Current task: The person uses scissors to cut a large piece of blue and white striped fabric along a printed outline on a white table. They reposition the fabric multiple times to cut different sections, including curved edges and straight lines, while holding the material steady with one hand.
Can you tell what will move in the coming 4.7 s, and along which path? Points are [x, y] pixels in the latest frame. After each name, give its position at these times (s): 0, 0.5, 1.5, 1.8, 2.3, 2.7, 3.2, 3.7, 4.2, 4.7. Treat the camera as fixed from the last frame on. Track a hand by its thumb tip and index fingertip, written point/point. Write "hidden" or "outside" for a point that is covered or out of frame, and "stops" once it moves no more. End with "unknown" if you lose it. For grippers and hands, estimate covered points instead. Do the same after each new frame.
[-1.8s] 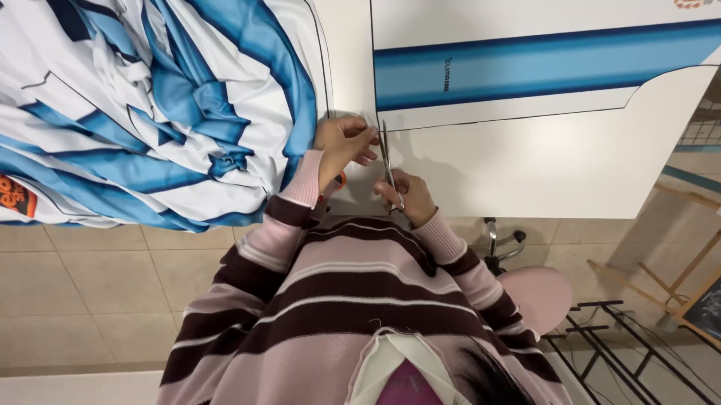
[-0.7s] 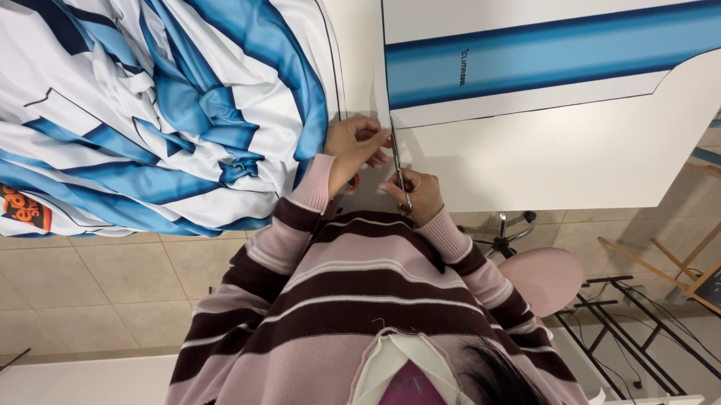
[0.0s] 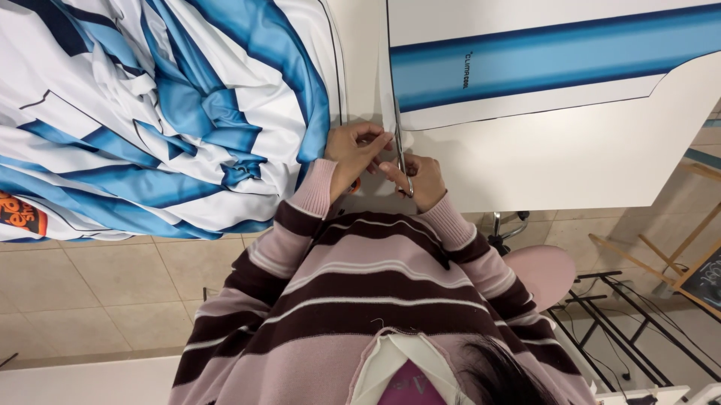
metal scissors: [401, 153] [405, 153] [407, 138] [409, 130] [410, 123] [411, 113] [415, 106] [417, 86] [420, 87] [420, 70]
blue and white striped jersey panel: [543, 49] [548, 48] [551, 43] [556, 43] [557, 41] [561, 43] [564, 41] [569, 42] [573, 34] [575, 33]
thin white fabric strip: [389, 113] [390, 112] [392, 108] [393, 108] [394, 106] [397, 98] [400, 96] [402, 91] [403, 93] [405, 104]
right hand: [383, 166]/[392, 177] [384, 168]/[397, 180] [387, 154]/[403, 170] [389, 140]/[401, 161] [389, 137]/[399, 153] [391, 123]/[400, 144] [393, 122]/[405, 140] [397, 98]/[405, 123] [398, 103]/[411, 126] [397, 84]/[411, 111]

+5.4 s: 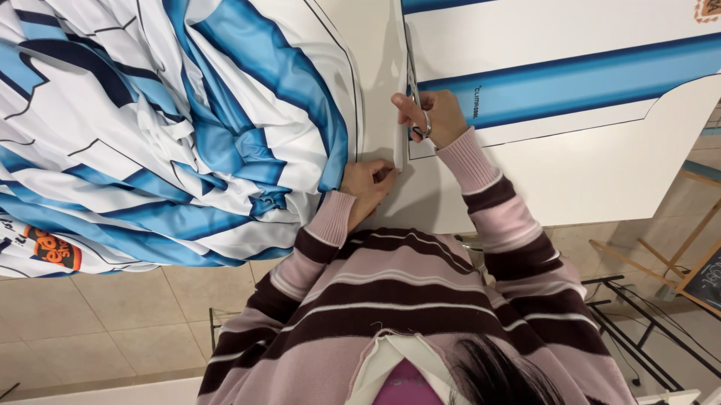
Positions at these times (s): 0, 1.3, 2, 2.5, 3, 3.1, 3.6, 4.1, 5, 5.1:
metal scissors: [415, 88] [419, 66] [421, 56] [469, 107] [518, 151] [521, 166] [401, 144] [400, 133] [399, 108] [399, 108]
blue and white striped jersey panel: [554, 68] [558, 65] [559, 63] [562, 52] [558, 58] [555, 66] [550, 71] stops
thin white fabric strip: [400, 129] [403, 123] [405, 119] [345, 75] [330, 77] [334, 100] [361, 132] [367, 134] [371, 127] [371, 127]
left hand: [397, 173]/[395, 175] [398, 175]/[396, 174] [401, 176]/[397, 179] [296, 118]/[284, 102] [346, 96]/[352, 77] [346, 120]/[354, 109] [361, 143]/[361, 135] stops
right hand: [394, 96]/[407, 125] [398, 75]/[408, 104] [397, 64]/[412, 95] [442, 130]/[461, 108] [476, 161]/[547, 123] [485, 171]/[543, 140] [393, 158]/[393, 171] [382, 141]/[392, 156] [379, 119]/[388, 139] [380, 119]/[390, 140]

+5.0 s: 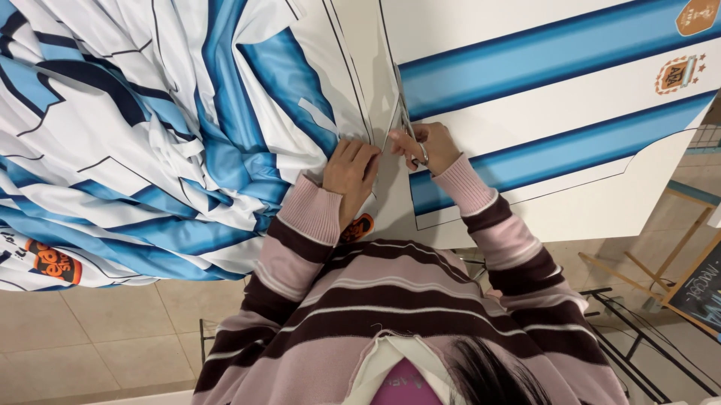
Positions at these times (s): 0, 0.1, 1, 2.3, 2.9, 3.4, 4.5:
metal scissors: [409, 124] [409, 123] [408, 104] [409, 81] [412, 72] [411, 52] [411, 33]
thin white fabric strip: [383, 142] [383, 141] [383, 138] [385, 137] [387, 134] [387, 132] [388, 126]
left hand: [376, 160]/[377, 152] [376, 159]/[376, 153] [376, 163]/[376, 156] [381, 173]/[377, 163] stops
right hand: [390, 134]/[398, 152] [390, 134]/[399, 154] [389, 114]/[399, 133] [390, 94]/[402, 118] [391, 85]/[408, 108] [388, 58]/[404, 89] [387, 47]/[408, 72]

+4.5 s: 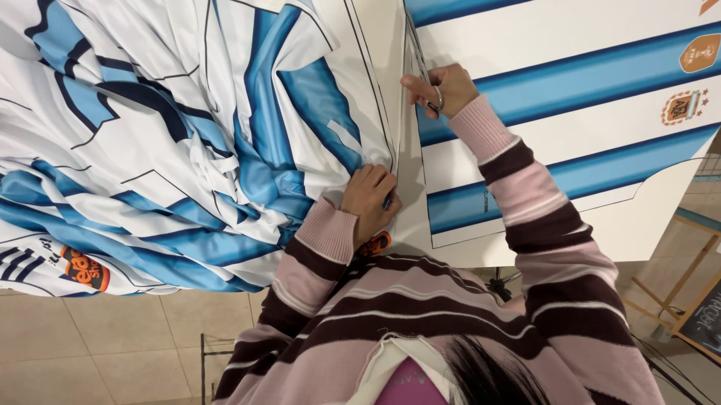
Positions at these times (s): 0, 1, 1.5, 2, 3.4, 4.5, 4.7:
metal scissors: [424, 70] [422, 43] [423, 41] [423, 24] outside [450, 33] [535, 118]
blue and white striped jersey panel: [563, 107] [563, 107] [563, 107] [563, 107] [563, 107] [563, 107] [635, 78]
thin white fabric strip: [400, 152] [400, 147] [401, 146] [402, 142] [404, 141] [356, 160] [287, 132]
left hand: [392, 195]/[390, 189] [394, 201]/[394, 194] [394, 201]/[395, 195] [394, 203]/[395, 196] [394, 212]/[397, 204] [308, 174]/[300, 168] [224, 128]/[192, 105]
right hand: [401, 81]/[419, 103] [401, 46]/[413, 76] [400, 45]/[416, 74] [397, 28]/[414, 59] [399, 3]/[414, 35] [424, 50]/[436, 49] [506, 121]/[545, 95]

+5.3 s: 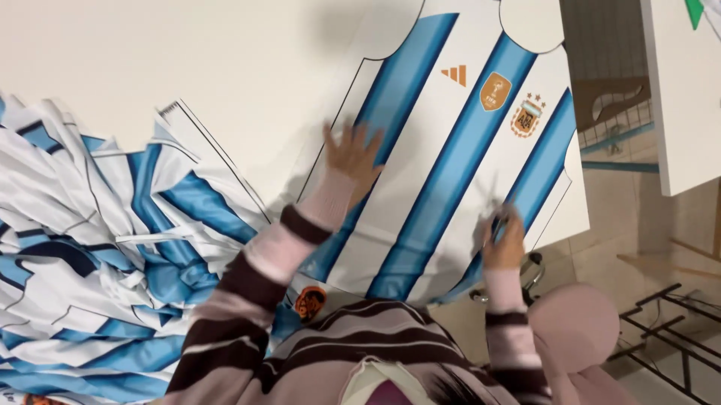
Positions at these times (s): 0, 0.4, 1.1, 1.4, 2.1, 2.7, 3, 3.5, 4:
metal scissors: [496, 211] [485, 79] [491, 109] [499, 178] [423, 306] [394, 309] [392, 305] [393, 305] [390, 300]
blue and white striped jersey panel: [451, 163] [428, 136] [414, 118] [417, 151] [436, 228] [426, 223] [423, 222] [420, 220] [419, 217]
left hand: [378, 171]/[369, 139] [358, 119]/[343, 74] [352, 258]/[345, 226] [351, 282]/[349, 261] [357, 279]/[352, 272] [369, 285]/[372, 296] stops
right hand: [481, 224]/[504, 214] [460, 107]/[494, 83] [477, 127]/[490, 106] [489, 188]/[505, 171] [422, 321]/[419, 316] [390, 328]/[393, 324] [388, 326]/[393, 323] [386, 327]/[394, 327] [381, 316]/[390, 320]

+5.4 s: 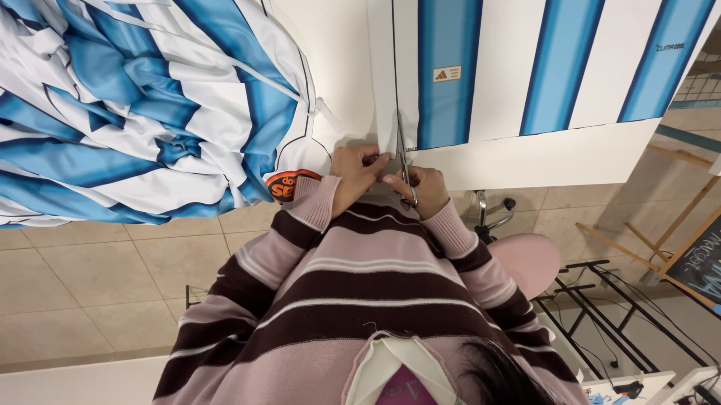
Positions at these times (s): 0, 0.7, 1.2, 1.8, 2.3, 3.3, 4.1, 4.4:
metal scissors: [404, 164] [406, 148] [406, 144] [409, 135] [409, 113] [413, 97] [414, 72] [416, 55]
blue and white striped jersey panel: [527, 68] [529, 55] [532, 52] [538, 48] [538, 46] [544, 46] [546, 39] [546, 36]
right hand: [385, 179]/[395, 189] [386, 162]/[396, 176] [388, 158]/[398, 172] [389, 147]/[400, 161] [388, 127]/[395, 144] [394, 111]/[401, 128] [393, 84]/[404, 109] [394, 65]/[402, 95]

